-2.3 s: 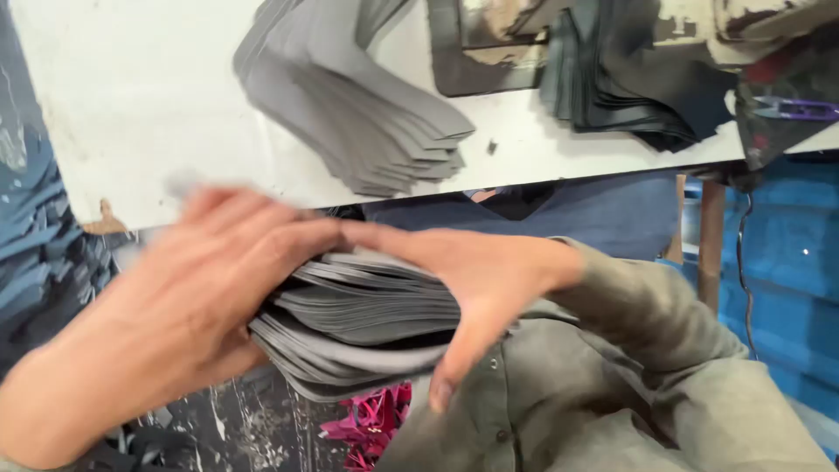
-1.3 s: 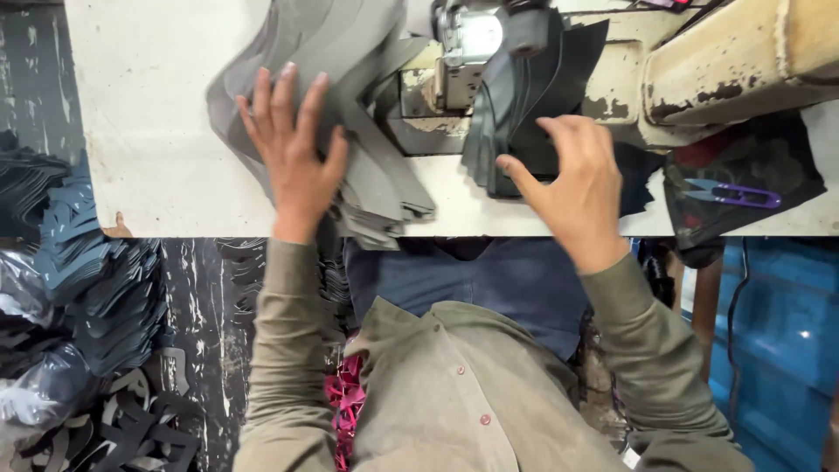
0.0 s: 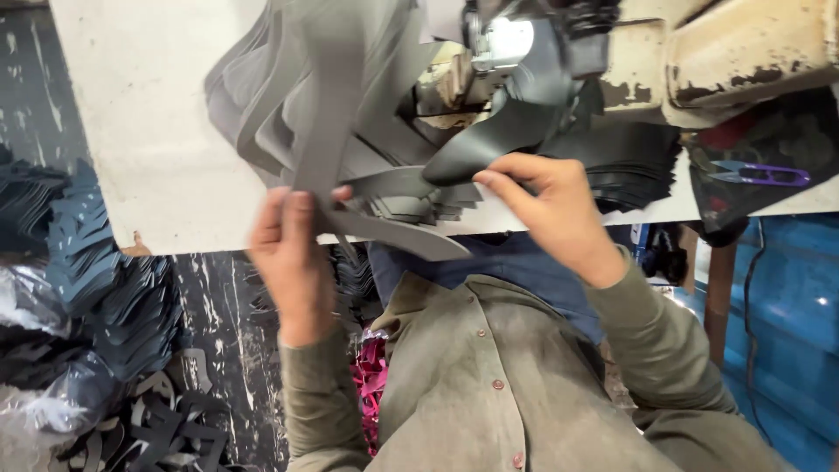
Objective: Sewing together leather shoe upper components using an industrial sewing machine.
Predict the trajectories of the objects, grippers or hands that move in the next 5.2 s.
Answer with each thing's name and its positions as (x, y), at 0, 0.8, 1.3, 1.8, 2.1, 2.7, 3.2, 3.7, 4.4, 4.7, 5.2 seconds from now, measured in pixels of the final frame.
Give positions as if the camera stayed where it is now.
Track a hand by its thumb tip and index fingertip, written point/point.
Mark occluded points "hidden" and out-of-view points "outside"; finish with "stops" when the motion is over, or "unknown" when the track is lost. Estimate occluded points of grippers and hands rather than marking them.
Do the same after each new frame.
grey V-shaped lining piece: (325, 177) (451, 238) (479, 222) (476, 233) (471, 193) (443, 149) (443, 153) (465, 129) (468, 72) (491, 48) (481, 70)
black leather upper piece: (488, 142) (476, 209) (472, 306) (464, 307) (494, 174) (417, 108) (419, 107) (428, 99) (430, 130) (465, 109) (431, 88)
left hand: (299, 195)/(308, 185) (444, 156)/(476, 122) (465, 201)/(497, 201) (448, 155)/(479, 131) (460, 130)/(468, 81) (440, 95)/(445, 79) (461, 100)/(447, 46) (466, 89)/(446, 39) (465, 124)/(443, 80) (458, 77)/(443, 33) (462, 64)/(450, 18)
right hand: (489, 180)/(485, 177) (480, 284)/(488, 283) (499, 276)/(493, 270) (501, 284)/(497, 277) (483, 258)/(483, 250) (429, 236)/(423, 237) (456, 211)/(449, 201) (489, 178)/(480, 176) (515, 95)/(521, 84) (529, 72)/(531, 64) (484, 134)/(476, 134)

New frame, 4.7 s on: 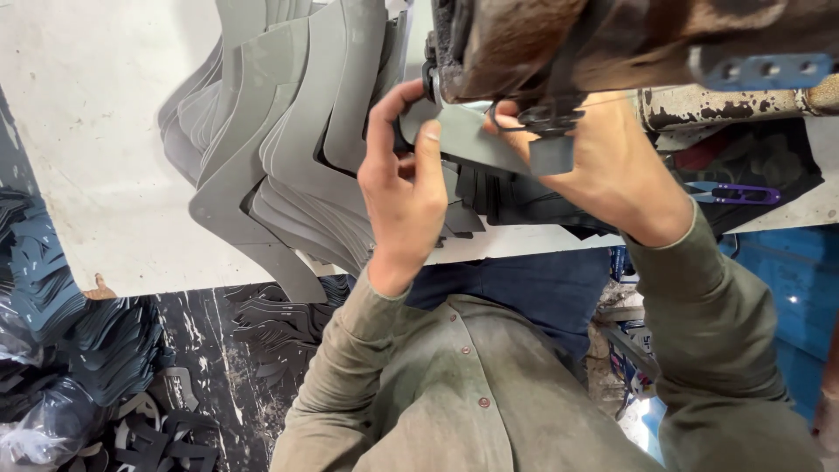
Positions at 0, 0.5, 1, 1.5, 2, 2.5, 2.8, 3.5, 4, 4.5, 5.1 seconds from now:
grey V-shaped lining piece: (456, 131) (451, 140) (426, 129) (407, 41) (394, 111) stops
black leather upper piece: (439, 157) (407, 133) (396, 95) (395, 84) hidden hidden hidden hidden hidden hidden hidden
grey V-shaped lining piece: hidden hidden hidden hidden hidden (294, 218) (398, 227) (442, 232) (456, 292) (463, 301) (443, 272)
black leather upper piece: hidden hidden hidden hidden hidden (457, 205) (426, 233) (411, 215) (453, 218) (456, 219) (429, 335)
left hand: (432, 125)/(416, 85) (436, 113)/(423, 70) (426, 159)/(418, 113) (425, 79)/(418, 60) (321, 172)/(253, 146) (272, 224)/(282, 222) (386, 228)/(398, 211) (444, 201)/(433, 155) (439, 292)/(451, 293) (452, 293)/(448, 262) (435, 214)/(450, 172)
right hand: (499, 127)/(501, 118) (460, 174)/(453, 172) (455, 170)/(444, 172) (484, 129)/(469, 131) (568, 156)/(570, 150) (478, 215)/(473, 211) (429, 259)/(424, 249) (442, 290)/(439, 280) (476, 276)/(467, 258) (484, 261)/(479, 241) (464, 314)/(461, 305)

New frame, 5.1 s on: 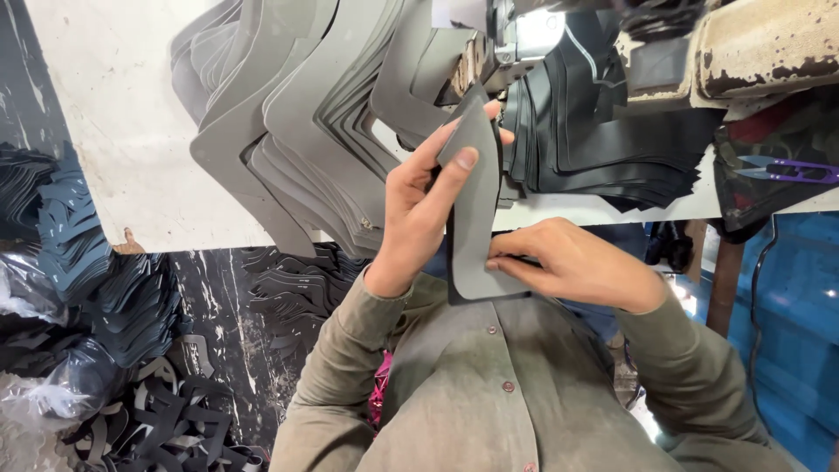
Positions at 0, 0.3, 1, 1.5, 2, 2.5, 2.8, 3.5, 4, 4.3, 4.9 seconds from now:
grey V-shaped lining piece: (472, 223) (474, 161) (460, 162) (476, 135) (471, 82) (512, 35) (508, 63) (483, 52) outside outside outside
black leather upper piece: (455, 288) (438, 142) (430, 108) (435, 95) (441, 141) (445, 43) (442, 80) (433, 81) (420, 7) hidden hidden
left hand: (470, 152)/(487, 109) (478, 124)/(475, 88) (476, 112)/(464, 40) (478, 82)/(462, 36) (475, 127)/(456, 80) (456, 42)/outside (471, 65)/(463, 16) (469, 92)/(465, 43) (455, 0)/outside (421, 96)/(363, 53) (315, 99)/(293, 65)
right hand: (490, 272)/(486, 263) (455, 237)/(448, 232) (464, 219)/(460, 212) (494, 173)/(489, 164) (526, 100)/(531, 92) (523, 99)/(538, 94) (502, 132)/(493, 130) (500, 104)/(486, 111) (552, 69)/(558, 44) (568, 99)/(580, 78) (630, 121)/(645, 139)

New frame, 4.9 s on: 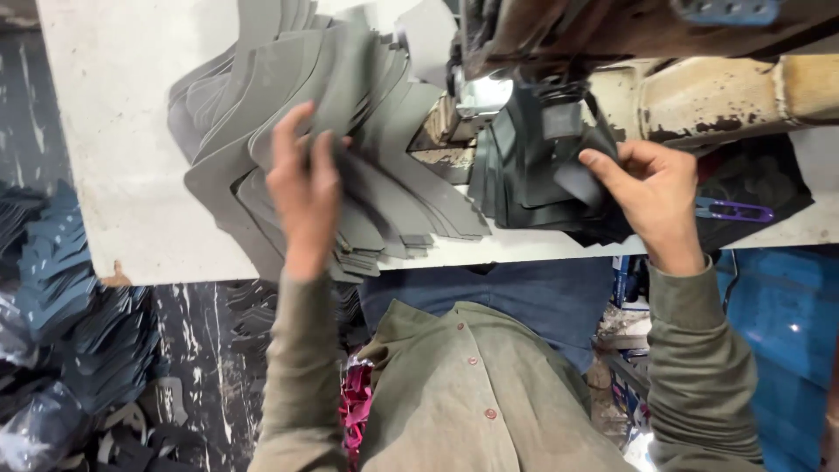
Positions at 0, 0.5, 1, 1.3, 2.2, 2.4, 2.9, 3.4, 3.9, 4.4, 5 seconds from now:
grey V-shaped lining piece: (338, 125) (431, 188) (454, 211) (451, 191) (454, 187) (457, 168) (462, 129) (470, 135) (454, 124) (442, 58) (427, 60)
black leather upper piece: (583, 170) (437, 240) (431, 190) (422, 159) (426, 132) (424, 130) (433, 163) (432, 107) (428, 92) (427, 97) hidden
left hand: (326, 134)/(309, 106) (418, 223)/(424, 203) (458, 170)/(468, 126) (454, 156)/(458, 121) (460, 120)/(449, 86) (455, 132)/(442, 82) (461, 150)/(442, 110) (452, 97)/(448, 55) (448, 156)/(446, 110) (452, 96)/(451, 72) (299, 157)/(265, 137)
right hand: (594, 157)/(607, 173) (445, 218)/(447, 218) (455, 277)/(450, 266) (433, 266)/(430, 263) (467, 219)/(463, 213) (474, 193)/(470, 191) (502, 130)/(513, 120) (479, 167)/(475, 167) (473, 166)/(467, 169) (484, 133)/(476, 135) (579, 165)/(588, 160)

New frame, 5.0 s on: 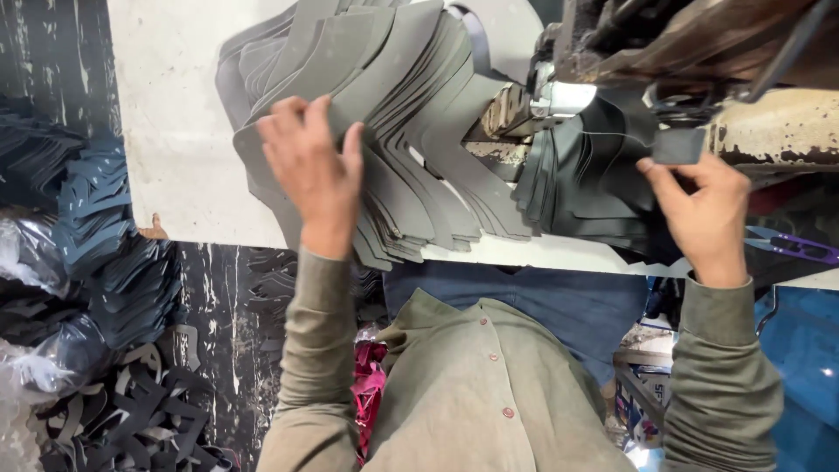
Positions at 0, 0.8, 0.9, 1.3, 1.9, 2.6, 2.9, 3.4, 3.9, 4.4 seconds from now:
grey V-shaped lining piece: hidden (482, 248) (494, 242) (532, 190) (535, 185) (555, 122) (584, 93) (578, 111) (559, 107) (573, 26)
black leather upper piece: (629, 184) (465, 260) (471, 257) (486, 159) (491, 130) (493, 184) (499, 136) (498, 99) (498, 75) (500, 74)
left hand: (351, 128)/(320, 103) (471, 175)/(510, 160) (491, 171)/(525, 146) (519, 158)/(536, 120) (535, 133)/(538, 76) (527, 172)/(511, 123) (531, 126)/(519, 78) (524, 94)/(526, 54) (509, 149)/(512, 102) (528, 80)/(528, 58)
right hand: (642, 175)/(651, 171) (508, 291)/(498, 280) (512, 292)/(505, 282) (478, 261)/(473, 257) (508, 232)/(502, 228) (567, 149)/(563, 144) (596, 120)/(612, 115) (542, 168)/(533, 166) (537, 160)/(526, 162) (554, 124)/(541, 123)

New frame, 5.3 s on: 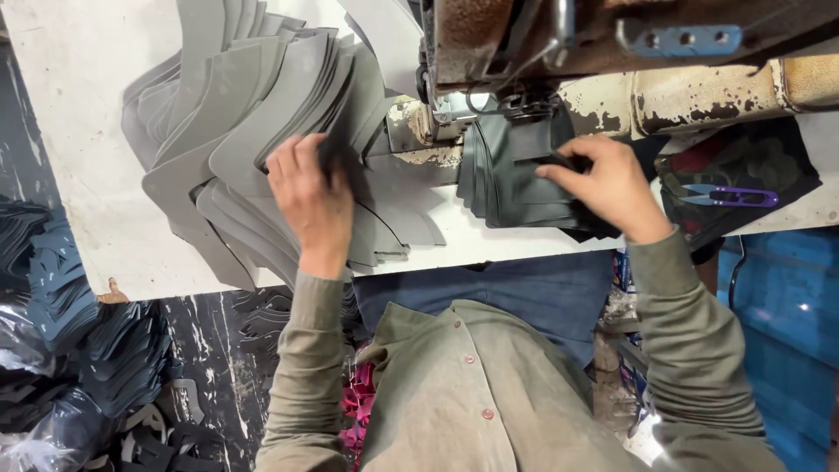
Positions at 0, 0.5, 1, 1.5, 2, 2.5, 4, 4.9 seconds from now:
grey V-shaped lining piece: (343, 144) (328, 214) (433, 251) (435, 200) (421, 209) (431, 187) (436, 145) (401, 31)
black leather upper piece: (557, 164) (493, 190) (416, 277) (406, 160) (398, 135) (396, 140) (402, 124) (406, 86)
left hand: (335, 162)/(317, 137) (302, 224)/(312, 214) (401, 197)/(435, 179) (430, 165)/(433, 124) (433, 122)/(427, 87) (440, 130)/(421, 85) (428, 111)/(423, 71) (429, 81)/(425, 64)
right hand: (546, 172)/(561, 155) (506, 204)/(499, 204) (467, 296)/(470, 293) (428, 268)/(425, 268) (439, 244)/(436, 243) (453, 206)/(450, 202) (459, 153)/(456, 153) (487, 132)/(478, 125)

